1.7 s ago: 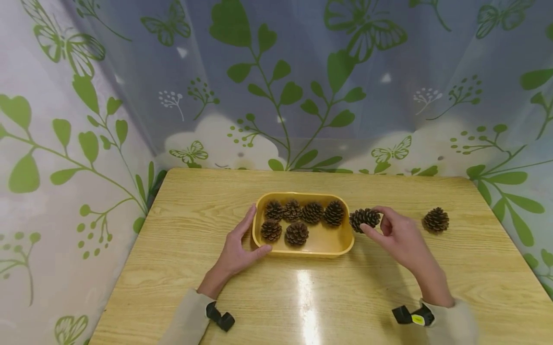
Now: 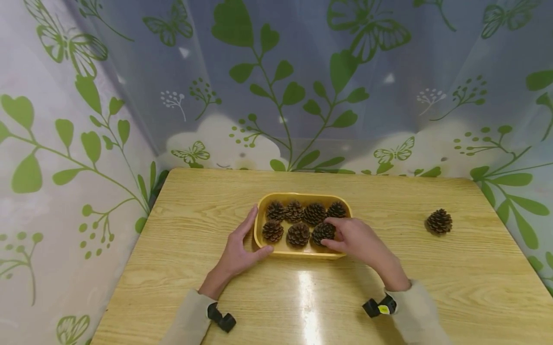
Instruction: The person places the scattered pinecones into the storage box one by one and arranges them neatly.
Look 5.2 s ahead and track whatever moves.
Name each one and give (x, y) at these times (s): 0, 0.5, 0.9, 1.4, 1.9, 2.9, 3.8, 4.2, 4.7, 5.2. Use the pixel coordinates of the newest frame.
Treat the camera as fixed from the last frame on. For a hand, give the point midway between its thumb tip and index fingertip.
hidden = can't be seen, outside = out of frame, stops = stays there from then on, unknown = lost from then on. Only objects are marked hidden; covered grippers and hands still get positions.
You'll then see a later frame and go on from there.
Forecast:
right hand: (320, 229) (310, 229) (310, 227) (312, 224) (327, 220) (348, 213) (398, 206) (426, 208) (435, 215) (430, 216)

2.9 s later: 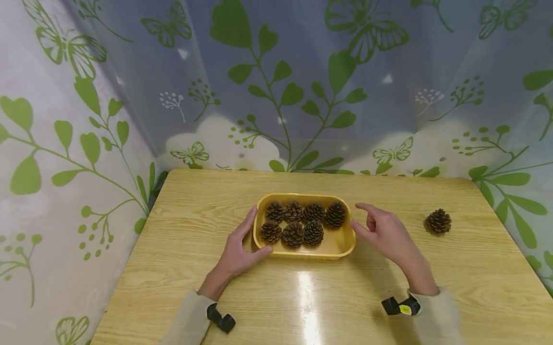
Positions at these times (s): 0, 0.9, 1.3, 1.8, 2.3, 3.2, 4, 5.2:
brown pinecone: (437, 221) (437, 221) (437, 221) (440, 221) (439, 222) (429, 222) (414, 216) (387, 213)
right hand: (348, 213) (397, 207) (425, 208) (434, 215) (429, 216) (421, 220) (406, 213) (379, 210)

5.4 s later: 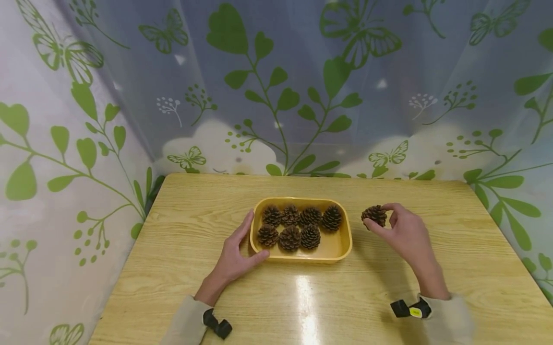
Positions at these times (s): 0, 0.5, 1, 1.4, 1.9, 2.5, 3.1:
brown pinecone: (374, 217) (358, 220) (342, 226) (338, 233) (335, 236) (333, 238) (332, 241)
right hand: (368, 213) (352, 217) (337, 223) (333, 229) stops

